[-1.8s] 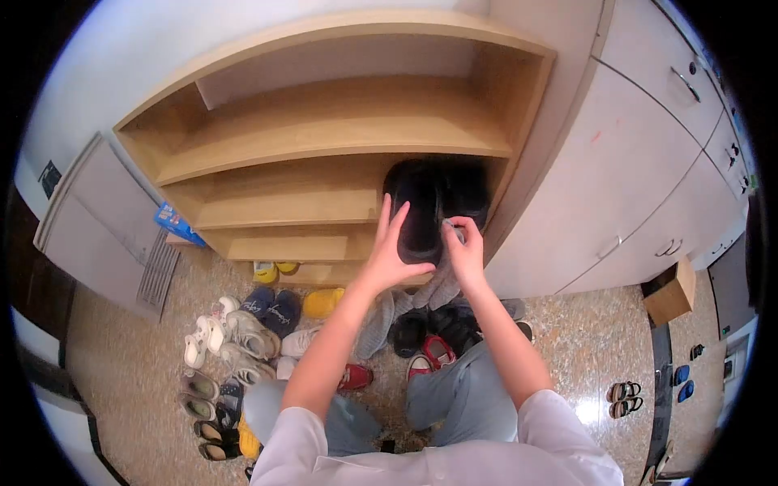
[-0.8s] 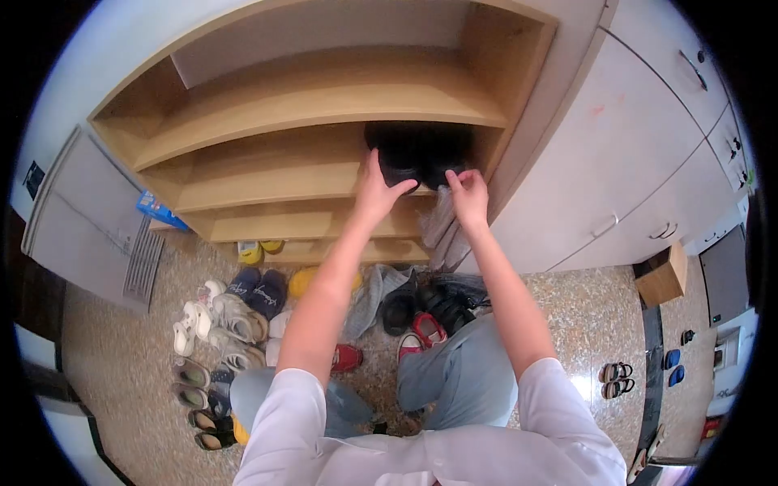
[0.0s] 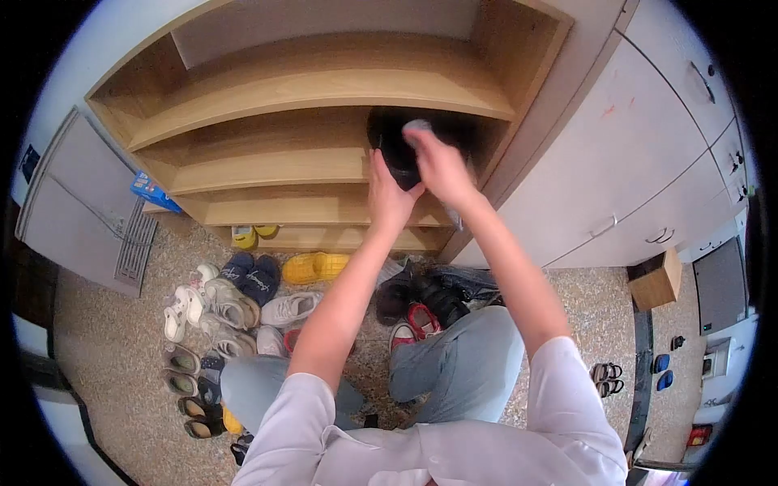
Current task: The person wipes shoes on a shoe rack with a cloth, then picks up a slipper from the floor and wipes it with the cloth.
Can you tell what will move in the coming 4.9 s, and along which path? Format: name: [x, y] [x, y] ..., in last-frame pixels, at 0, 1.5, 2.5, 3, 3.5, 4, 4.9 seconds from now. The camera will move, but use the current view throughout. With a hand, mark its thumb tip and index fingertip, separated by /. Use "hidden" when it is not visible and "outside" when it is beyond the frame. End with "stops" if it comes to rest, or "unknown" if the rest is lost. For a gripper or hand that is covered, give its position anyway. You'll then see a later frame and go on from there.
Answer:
black shoe: [395, 146] [400, 143] [391, 127] stops
grey cloth: [419, 129] [412, 223] [414, 250] [330, 326] [340, 306] [347, 300] [355, 282]
left hand: [423, 185]/[377, 150] [410, 184]/[377, 146] [399, 248]/[385, 226] [319, 321]/[314, 312] [314, 339]/[306, 341] [312, 328]/[298, 324] [323, 269]/[296, 269]
right hand: [421, 155]/[409, 135] [429, 200]/[422, 186] [424, 224]/[412, 213] [314, 317]/[320, 302] [333, 287]/[338, 276] [343, 282]/[345, 269] [352, 276]/[356, 260]

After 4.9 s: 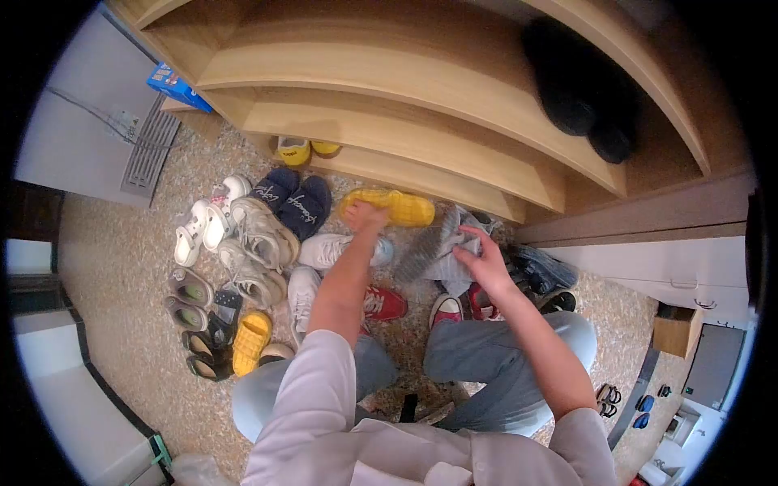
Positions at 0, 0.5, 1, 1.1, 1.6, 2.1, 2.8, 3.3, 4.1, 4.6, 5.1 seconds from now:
grey cloth: [455, 258] [460, 261] [446, 340] [440, 338] [414, 341] [416, 325] [414, 348] [407, 336] [430, 375] [486, 330] [434, 342]
yellow slipper: [389, 208] [383, 229] [384, 332] [377, 336] [386, 318] [385, 328] [391, 323] [383, 335] [381, 327] [392, 329] [395, 335]
left hand: [391, 210]/[355, 201] [404, 250]/[356, 227] [401, 335]/[385, 333] [388, 337]/[376, 335] [381, 330]/[371, 324] [390, 333]/[379, 335] [384, 332]/[379, 336] [388, 338]/[383, 336] [395, 331]/[382, 331] [387, 330]/[380, 330] [376, 334]/[376, 333]
right hand: [454, 249]/[460, 228] [465, 252]/[470, 226] [428, 348]/[401, 347] [434, 355]/[403, 350] [402, 356]/[379, 344] [424, 341]/[401, 326] [411, 372]/[381, 362] [416, 355]/[383, 339] [423, 332]/[404, 307] [508, 322]/[522, 286] [410, 364]/[392, 357]

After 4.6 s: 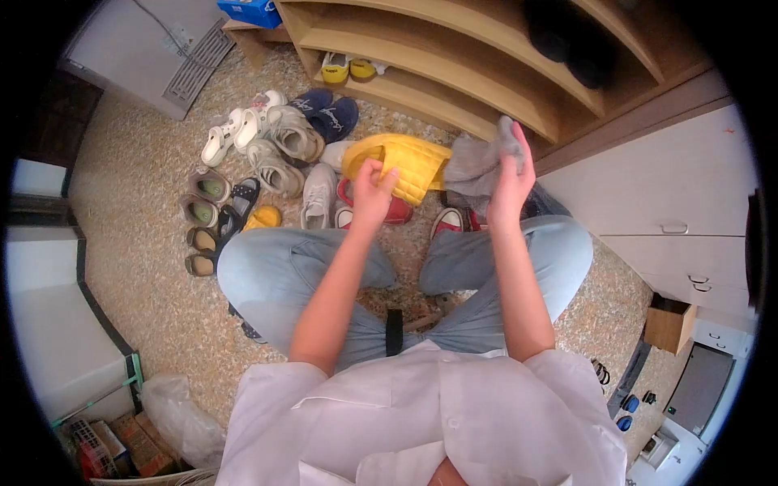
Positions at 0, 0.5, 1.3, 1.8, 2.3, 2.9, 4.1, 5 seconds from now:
grey cloth: [481, 163] [437, 166] [420, 148] [429, 174] [476, 148] [472, 160] [505, 142] [463, 148]
left hand: [396, 170]/[390, 170] [387, 169]/[387, 170] [382, 161]/[399, 151] [383, 166]/[401, 162] [389, 165]/[405, 165] [394, 167]/[402, 166] [382, 161]/[390, 161] [391, 161]/[394, 160]
right hand: [499, 153]/[508, 126] [414, 191]/[400, 175] [386, 172]/[384, 142] [463, 124]/[457, 136] [428, 163]/[417, 145] [476, 136]/[480, 121] [516, 129]/[522, 121] [463, 156]/[469, 149]

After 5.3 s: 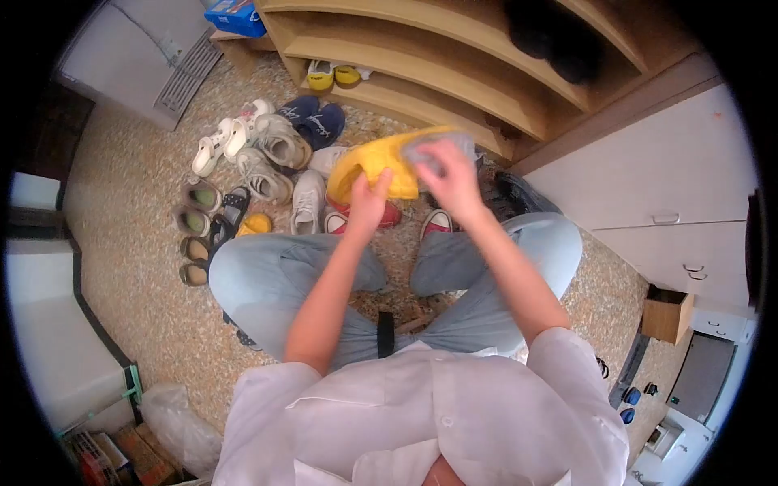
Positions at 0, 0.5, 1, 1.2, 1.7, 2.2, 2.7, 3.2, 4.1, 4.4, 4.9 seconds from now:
grey cloth: [438, 149] [445, 142] [447, 173] [460, 151] [410, 163] [445, 169] [371, 178] [454, 162] [415, 218] [426, 218] [435, 201]
yellow slipper: [389, 163] [392, 169] [392, 175] [391, 175] [379, 181] [385, 174] [393, 209] [405, 191] [407, 147] [404, 153] [378, 140]
left hand: [386, 170]/[386, 165] [398, 179]/[395, 175] [399, 187]/[395, 185] [405, 184]/[392, 178] [405, 190]/[391, 198] [400, 201]/[395, 188] [411, 234]/[415, 224] [386, 219]/[397, 210] [397, 192]/[411, 173] [380, 128]/[366, 113] [384, 146]/[387, 136]
right hand: [419, 165]/[422, 153] [433, 140]/[439, 128] [459, 142]/[464, 141] [473, 131]/[476, 133] [413, 155]/[424, 153] [463, 141]/[461, 145] [388, 186]/[387, 177] [436, 142]/[439, 149] [441, 163]/[410, 166] [437, 172]/[411, 173] [458, 176]/[439, 170]

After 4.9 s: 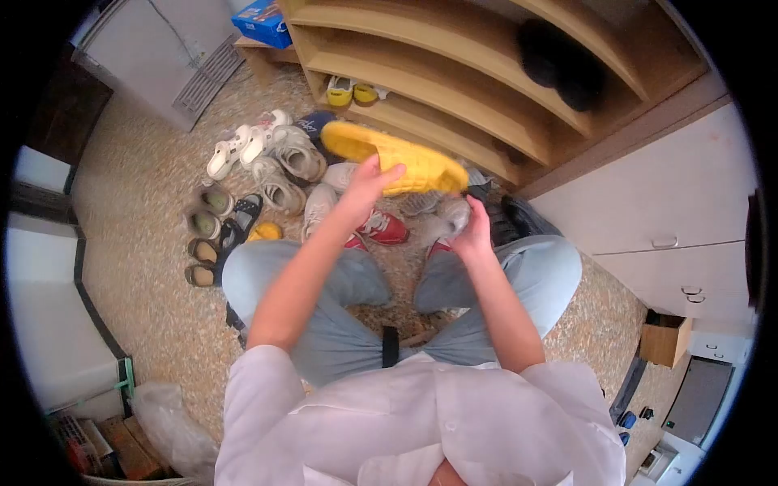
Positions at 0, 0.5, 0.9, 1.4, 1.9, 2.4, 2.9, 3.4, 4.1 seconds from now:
grey cloth: [445, 220] [449, 154] [451, 178] [461, 175] [431, 172] [419, 173] [431, 172] [425, 175] [424, 172]
yellow slipper: [396, 158] [382, 154] [389, 163] [399, 171] [391, 164] [375, 166] [381, 165] stops
left hand: [403, 165]/[405, 156] [412, 187]/[413, 154] [415, 189]/[415, 168] [409, 187]/[405, 164] [414, 176]/[410, 155] [402, 178]/[396, 161] stops
right hand: [468, 197]/[450, 190] [415, 178]/[416, 153] [457, 171]/[463, 154] [464, 160]/[472, 155] [429, 160]/[434, 151] [415, 162]/[420, 151] [427, 158]/[431, 149] [421, 165]/[424, 155] [418, 163]/[423, 154]

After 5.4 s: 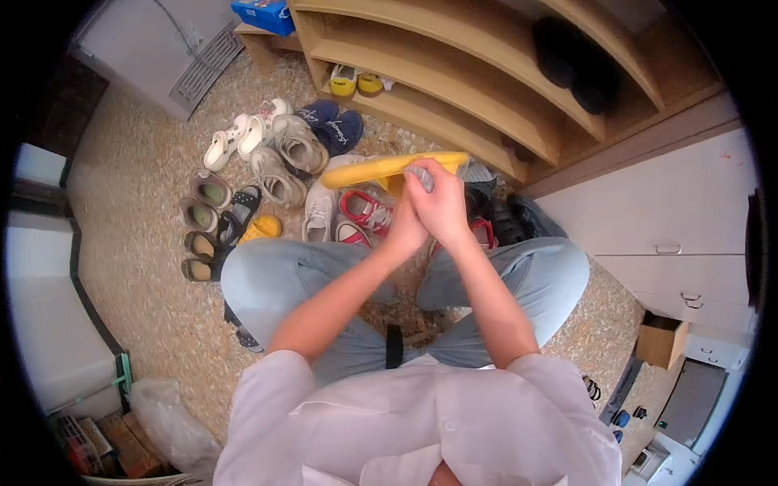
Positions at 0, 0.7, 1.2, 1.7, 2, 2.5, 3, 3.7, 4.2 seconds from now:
grey cloth: [421, 180] [416, 180] [420, 181] [423, 191] [422, 190] [414, 191] [410, 190] [417, 200] [406, 191]
yellow slipper: [391, 170] [390, 167] [389, 170] [390, 170] [387, 167] [383, 165] [382, 170] [382, 170] [376, 165]
left hand: [432, 198]/[425, 169] [441, 208]/[433, 184] [441, 210]/[432, 187] [437, 212]/[434, 186] [436, 207]/[432, 180] [435, 205]/[431, 179] [432, 210]/[425, 179] [441, 216]/[432, 182] [442, 214]/[430, 177]

